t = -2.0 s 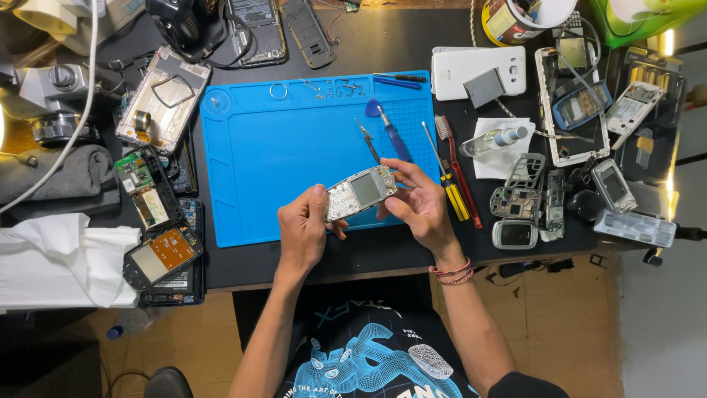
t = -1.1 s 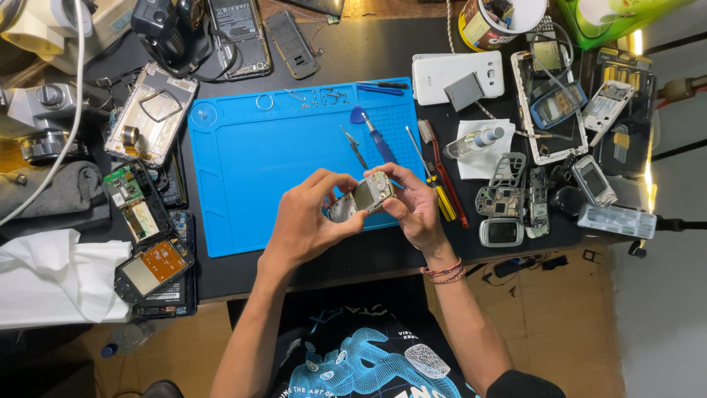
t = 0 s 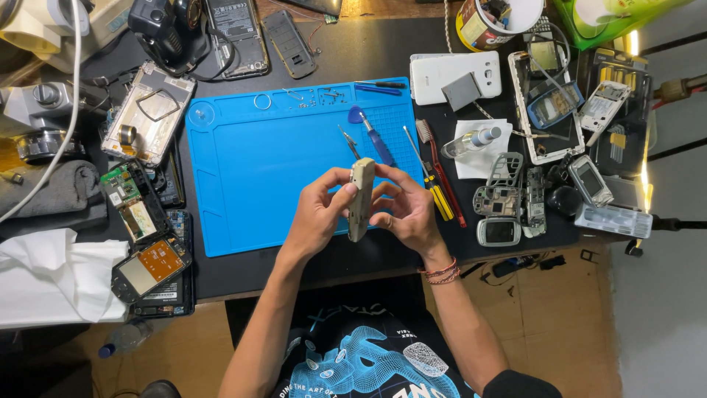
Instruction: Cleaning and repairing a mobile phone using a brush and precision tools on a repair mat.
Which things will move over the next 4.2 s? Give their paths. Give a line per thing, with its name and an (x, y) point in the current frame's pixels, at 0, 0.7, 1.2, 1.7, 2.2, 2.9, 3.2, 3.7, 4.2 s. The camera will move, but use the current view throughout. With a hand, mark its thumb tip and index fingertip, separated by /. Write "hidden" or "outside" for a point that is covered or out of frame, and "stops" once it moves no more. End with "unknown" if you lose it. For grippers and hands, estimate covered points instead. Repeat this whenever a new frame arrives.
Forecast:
silver keypad phone without casing: (360, 199) (355, 193) (344, 186) (342, 186) (343, 181) (343, 175) (331, 171) (326, 168) (324, 168)
left hand: (358, 184)/(367, 180) (345, 177)/(352, 178) (328, 169)/(338, 169) (323, 173)/(325, 175) (326, 173)/(322, 178) (327, 173)/(322, 175) (313, 170)/(307, 162) (313, 170)/(306, 164) (307, 172)/(293, 159)
right hand: (368, 221)/(374, 163) (365, 228)/(368, 170) (362, 226)/(359, 199) (372, 212)/(362, 198) (364, 201)/(383, 190) (364, 187)/(383, 189) (352, 173)/(370, 174) (350, 168)/(365, 168) (346, 173)/(364, 170)

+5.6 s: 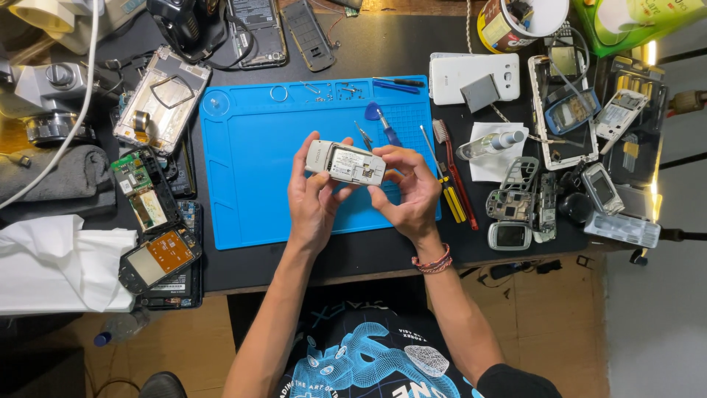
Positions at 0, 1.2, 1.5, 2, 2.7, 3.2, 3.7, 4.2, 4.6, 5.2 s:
silver keypad phone without casing: (346, 164) (345, 166) (346, 166) (343, 172) (341, 178) (332, 192) (310, 182) (367, 186) (396, 184) (357, 178)
red toothbrush: (455, 172) (455, 172) (455, 172) (455, 172) (455, 172) (455, 172) (455, 172) (455, 172) (450, 162) (420, 170)
left hand: (327, 175)/(313, 135) (328, 180)/(309, 137) (328, 180)/(310, 139) (317, 172)/(312, 156) (325, 183)/(306, 153) (306, 178)/(305, 145) (270, 166)/(290, 132) (346, 156)/(380, 143) (381, 154)/(394, 146) (345, 148)/(335, 134)
right hand: (364, 187)/(384, 160) (367, 187)/(384, 159) (366, 185)/(383, 159) (367, 184)/(377, 170) (366, 187)/(377, 177) (359, 228)/(364, 215) (418, 164)/(425, 157) (470, 180)/(469, 177) (457, 180)/(460, 184) (430, 190)/(433, 192)

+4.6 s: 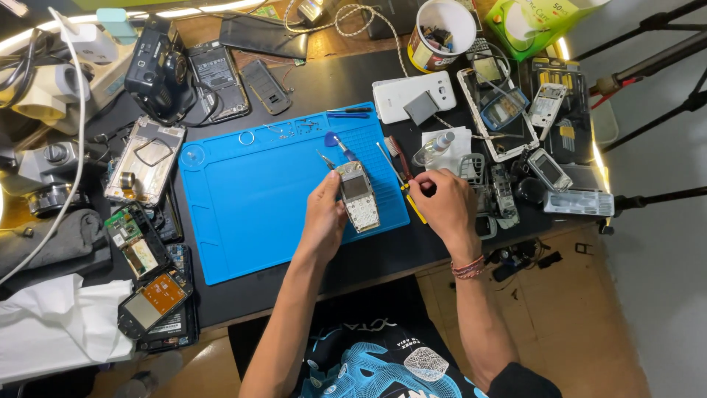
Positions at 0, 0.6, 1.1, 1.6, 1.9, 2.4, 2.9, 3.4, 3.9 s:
silver keypad phone without casing: (358, 197) (322, 196) stops
red toothbrush: (405, 170) (377, 182) (394, 248) (370, 212) (352, 186) (347, 184) (345, 190) (347, 192) (405, 169)
small clear spray bottle: (434, 148) (434, 148) (438, 147) (380, 165) (276, 217) (291, 219) (322, 202) (355, 185) (389, 167)
left hand: (337, 172)/(350, 164) (304, 172)/(295, 162) (434, 165)/(447, 129) (379, 148)/(382, 130) (255, 196)/(278, 168) (308, 226)/(283, 176) (290, 227)/(303, 192) (284, 240)/(307, 206) (379, 193)/(399, 138)
right hand: (411, 183)/(415, 187) (386, 196)/(390, 197) (385, 205)/(390, 212) (383, 202)/(391, 208) (364, 199)/(358, 201) (358, 193)/(352, 194) (356, 198)/(351, 199) (358, 199)/(352, 200) (409, 185)/(407, 179)

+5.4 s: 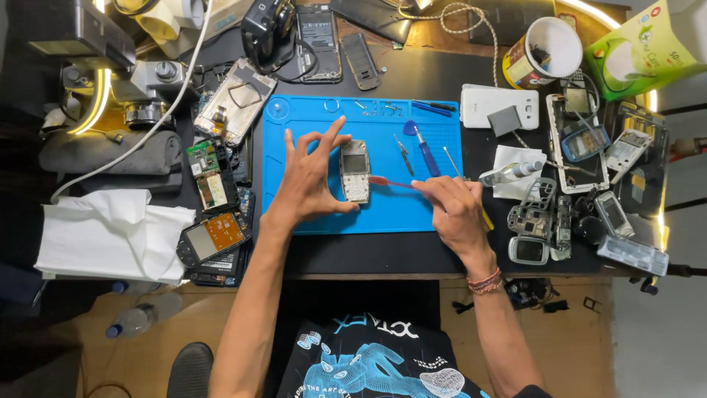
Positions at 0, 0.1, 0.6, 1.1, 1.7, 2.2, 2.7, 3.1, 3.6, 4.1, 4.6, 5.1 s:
red toothbrush: (411, 186) (398, 183) (369, 186) (408, 184) (388, 169) (380, 183) (402, 187) (374, 198) (382, 191) (396, 196) (383, 203) (401, 190)
right hand: (426, 188)/(410, 188) (416, 184)/(398, 186) (392, 186)/(372, 190) (427, 188)/(409, 188) (406, 173)/(387, 172) (397, 187)/(382, 190) (420, 192)/(404, 190) (394, 200)/(377, 206) (403, 194)/(386, 200) (414, 195)/(397, 198) (403, 204)/(386, 206) (421, 194)/(404, 196)

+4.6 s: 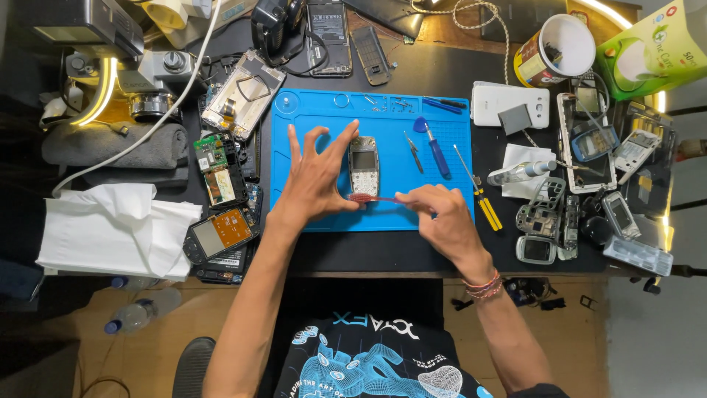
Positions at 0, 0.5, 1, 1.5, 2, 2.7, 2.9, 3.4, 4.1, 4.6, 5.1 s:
silver keypad phone without casing: (363, 169) (364, 169) (364, 168) (363, 169) (364, 170) (396, 172) (399, 170) (398, 168) (396, 167) (393, 166) (387, 168)
red toothbrush: (394, 200) (412, 187) (397, 198) (414, 189) (423, 171) hidden hidden hidden hidden hidden (413, 166)
left hand: (358, 209)/(356, 121) (361, 206)/(357, 125) (360, 207)/(356, 124) (362, 206)/(356, 124) (362, 207)/(366, 132) (411, 228)/(378, 124) (413, 229)/(378, 121) (410, 229)/(375, 116) (409, 228)/(373, 118) (405, 227)/(371, 115) (368, 158)/(374, 122)
right hand: (415, 201)/(398, 204) (433, 192)/(416, 193) (417, 199)/(401, 203) (431, 192)/(416, 191) (432, 186)/(427, 170) (415, 202)/(413, 163) (421, 207)/(418, 162) (409, 221)/(417, 161) (415, 220)/(412, 164) (414, 215)/(411, 163) (416, 204)/(391, 173)

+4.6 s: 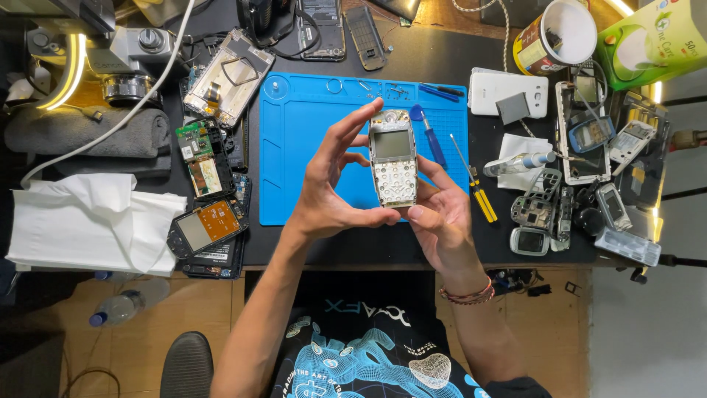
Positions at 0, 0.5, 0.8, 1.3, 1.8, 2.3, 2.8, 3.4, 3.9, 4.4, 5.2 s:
silver keypad phone without casing: (392, 158) (384, 160) (371, 151) (371, 157) (373, 160) (375, 160) (381, 163) (393, 158) (403, 141) (387, 117) (351, 98)
thin dark precision screwdriver: (411, 139) (411, 139) (411, 139) (411, 139) (411, 139) (411, 139) (411, 139) (411, 139) (413, 132) (416, 125) (390, 115)
left hand: (405, 223)/(369, 103) (365, 150)/(372, 110) (358, 140)/(352, 102) (367, 148)/(351, 106) (373, 153)/(355, 111) (373, 153)/(357, 114) (375, 153)/(363, 114) (391, 145)/(375, 112) (393, 124)/(387, 101) (372, 95)/(388, 77) (327, 76)/(353, 55)
right hand: (413, 210)/(409, 154) (415, 199)/(389, 164) (399, 188)/(400, 164) (398, 192)/(394, 187) (400, 194)/(399, 194) (404, 194)/(401, 193) (405, 200)/(404, 198) (414, 192)/(419, 192) (441, 157)/(442, 154) (411, 131)/(420, 137) (389, 123)/(388, 125)

